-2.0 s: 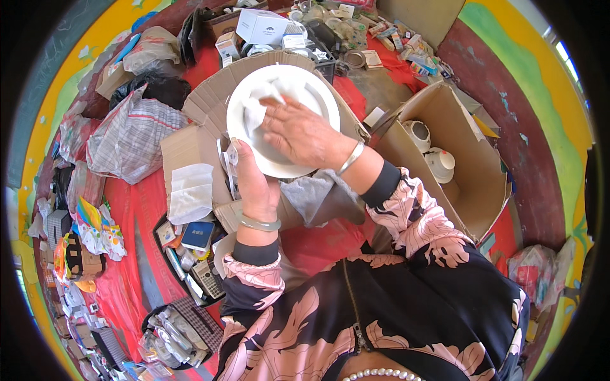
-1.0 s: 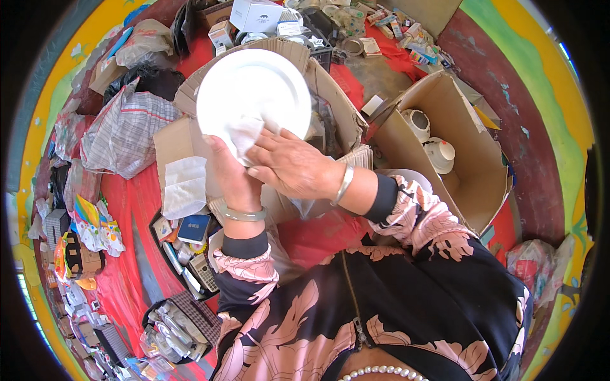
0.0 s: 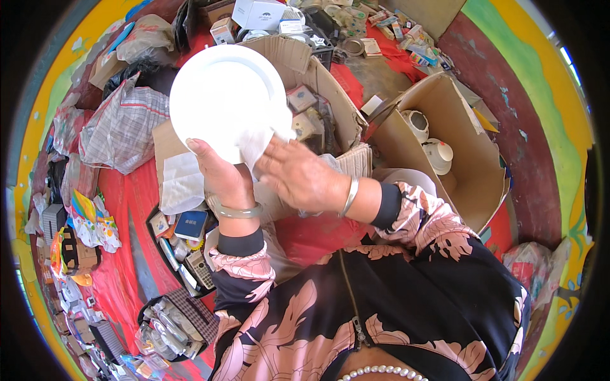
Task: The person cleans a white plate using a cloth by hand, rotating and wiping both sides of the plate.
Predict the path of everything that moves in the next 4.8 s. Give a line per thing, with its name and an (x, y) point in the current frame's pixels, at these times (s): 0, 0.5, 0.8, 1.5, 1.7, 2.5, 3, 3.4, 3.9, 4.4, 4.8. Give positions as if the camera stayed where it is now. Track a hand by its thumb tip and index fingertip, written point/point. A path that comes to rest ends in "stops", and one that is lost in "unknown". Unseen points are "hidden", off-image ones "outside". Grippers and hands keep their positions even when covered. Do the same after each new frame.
white plate: (229, 103) (246, 106) (257, 107) (284, 118) (293, 130) (245, 104) (296, 135) (279, 117) (272, 106) (304, 143) (297, 136)
white wipe: (261, 143) (288, 130) (310, 90) (321, 62) (282, 73) (304, 106) (294, 80) (323, 80) (339, 66) (294, 88) (302, 80)
left hand: (187, 143)/(205, 117) (190, 142)/(210, 114) (207, 141)/(225, 116) (244, 140)/(254, 123) (267, 142)/(264, 124) (206, 141)/(220, 115) (256, 135)/(271, 126) (230, 158)/(237, 117) (245, 145)/(242, 118) (281, 157)/(279, 130) (266, 149)/(265, 124)
right hand: (269, 177)/(260, 156) (287, 151)/(284, 143) (297, 117)/(299, 81) (306, 81)/(303, 54) (285, 98)/(270, 79) (303, 110)/(300, 106) (299, 94)/(286, 74) (326, 74)/(319, 59) (341, 58)/(335, 49) (299, 102)/(289, 84) (305, 94)/(293, 77)

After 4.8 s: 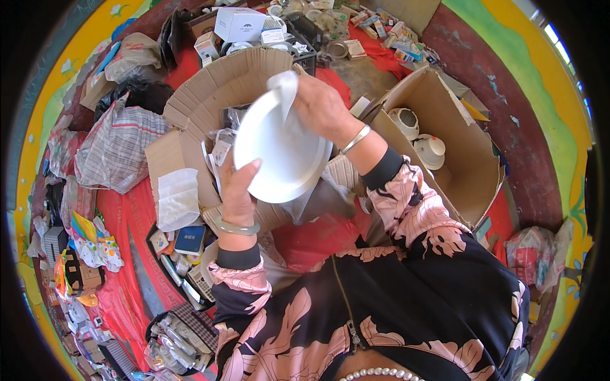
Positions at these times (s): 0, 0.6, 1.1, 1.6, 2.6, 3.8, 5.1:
white plate: (283, 146) (284, 146) (284, 136) (280, 133) (267, 128) (227, 135) (287, 171)
white wipe: (284, 90) (312, 75) (297, 88) (237, 114) (250, 160) (249, 168) (257, 140)
left hand: (253, 161)/(252, 136) (253, 155)/(257, 133) (227, 141)/(249, 124) (223, 152)/(244, 127) (215, 152)/(233, 129) (173, 166)/(194, 133) (244, 154)/(259, 139)
right hand: (288, 104)/(274, 88) (330, 58)/(322, 44) (314, 68)/(304, 54) (252, 132)/(241, 110) (254, 153)/(242, 148) (275, 176)/(253, 170) (275, 140)/(257, 127)

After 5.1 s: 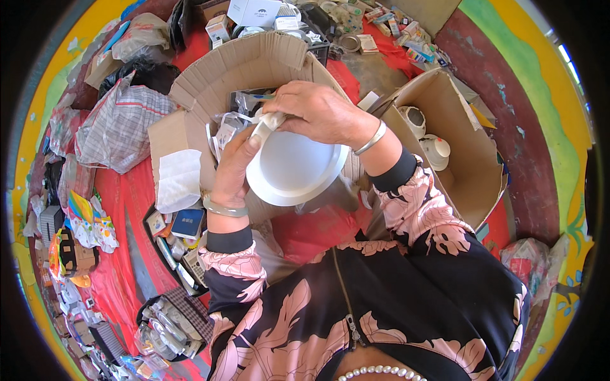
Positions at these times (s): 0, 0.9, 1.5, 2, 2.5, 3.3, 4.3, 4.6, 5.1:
white plate: (296, 157) (270, 104) (285, 124) (314, 159) (288, 129) (275, 121) (247, 111) (221, 108) (177, 123)
white wipe: (268, 123) (324, 67) (314, 70) (259, 141) (300, 74) (297, 45) (273, 80) (249, 128) (277, 83)
left hand: (254, 136)/(269, 123) (251, 144)/(245, 115) (262, 154)/(257, 122) (289, 164)/(286, 134) (262, 148)/(262, 123) (245, 139)/(245, 122) (213, 135)/(216, 117) (195, 131)/(206, 113) (148, 158)/(158, 136)
right hand: (286, 125)/(269, 109) (319, 67)/(312, 67) (313, 77)/(314, 72) (271, 144)/(271, 131) (302, 82)/(305, 70) (314, 64)/(308, 46) (299, 104)/(287, 91) (260, 158)/(244, 142) (290, 103)/(283, 88)

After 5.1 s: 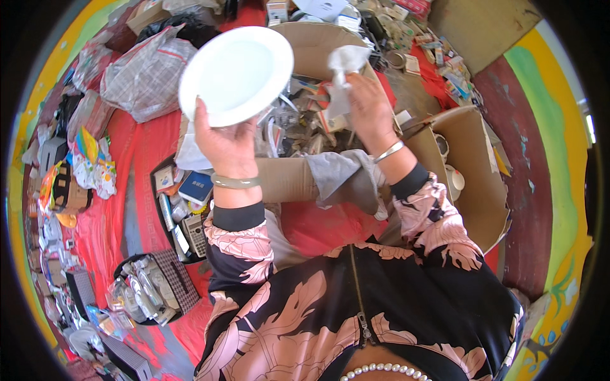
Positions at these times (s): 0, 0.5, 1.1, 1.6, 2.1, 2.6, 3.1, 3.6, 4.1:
white plate: (236, 77) (109, 148) (121, 132) (205, 78) (268, 72) (335, 86) (340, 84) (334, 79) (350, 92)
white wipe: (343, 72) (201, 85) (218, 97) stops
grey cloth: (343, 178) (343, 178) (343, 178) (337, 176) (385, 161) (381, 94) (370, 111) (362, 122) (394, 84)
left hand: (197, 100)/(209, 85) (103, 175)/(101, 161) (111, 160)/(112, 142) (166, 107)/(175, 86) (221, 95)/(233, 73) (279, 96)/(303, 79) (318, 98)/(315, 83) (296, 96)/(316, 85) (329, 109)/(323, 87)
right hand: (348, 94)/(346, 79) (213, 66)/(208, 67) (279, 77)/(276, 84) (352, 167)/(362, 147) (409, 138)/(405, 138) (330, 138)/(317, 109) (329, 93)/(330, 59) (342, 122)/(345, 106) (389, 60)/(395, 43)

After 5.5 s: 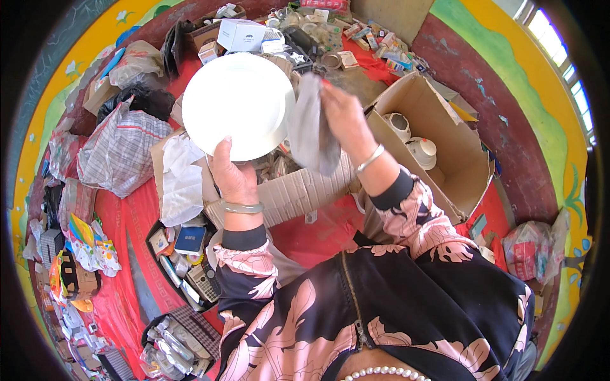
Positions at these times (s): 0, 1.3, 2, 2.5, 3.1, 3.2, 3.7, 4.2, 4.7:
white plate: (238, 107) (295, 87) (302, 103) (298, 162) (294, 169) (294, 162) (268, 136) (245, 132) (265, 133)
grey cloth: (313, 126) (304, 116) (333, 108) (311, 138) (299, 154) (297, 151) (289, 135) (333, 94) (292, 104)
left hand: (228, 139)/(219, 122) (292, 137)/(281, 120) (258, 146)/(243, 134) (288, 167)/(277, 128) (284, 157)/(278, 139) (281, 152)/(277, 136) (234, 143)/(239, 130) (211, 144)/(216, 128) (243, 137)/(239, 125)
right hand: (321, 95)/(317, 86) (315, 99)/(308, 95) (336, 94)/(340, 86) (318, 134)/(304, 113) (294, 135)/(272, 119) (296, 127)/(278, 110) (300, 108)/(298, 83) (353, 77)/(357, 62) (282, 129)/(265, 110)

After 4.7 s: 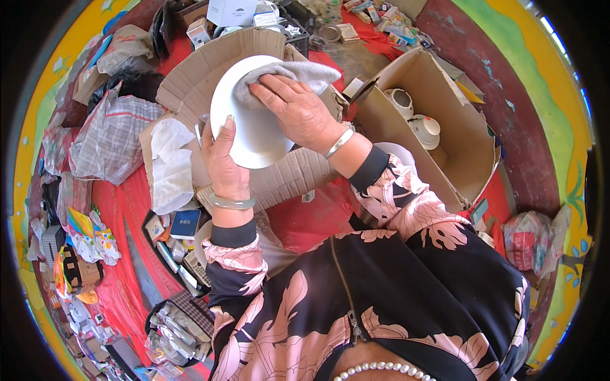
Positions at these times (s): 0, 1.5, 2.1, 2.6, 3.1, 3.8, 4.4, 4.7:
white plate: (255, 112) (253, 97) (228, 107) (238, 107) (246, 107) (241, 104) (248, 107) (261, 113)
grey cloth: (286, 79) (249, 146) (295, 73) (297, 124) (296, 77) (260, 134) (313, 75) (318, 91)
left hand: (230, 118)/(227, 105) (201, 125)/(220, 106) (185, 124)/(197, 101) (195, 129)/(203, 100) (202, 118)/(219, 98) (189, 125)/(206, 104) (211, 134)/(212, 103) (242, 139)/(214, 99)
right hand: (275, 107)/(256, 87) (258, 139)/(236, 134) (310, 73)/(295, 64) (269, 139)/(266, 136) (310, 59)/(310, 43) (270, 152)/(252, 158) (329, 62)/(323, 33) (327, 63)/(315, 49)

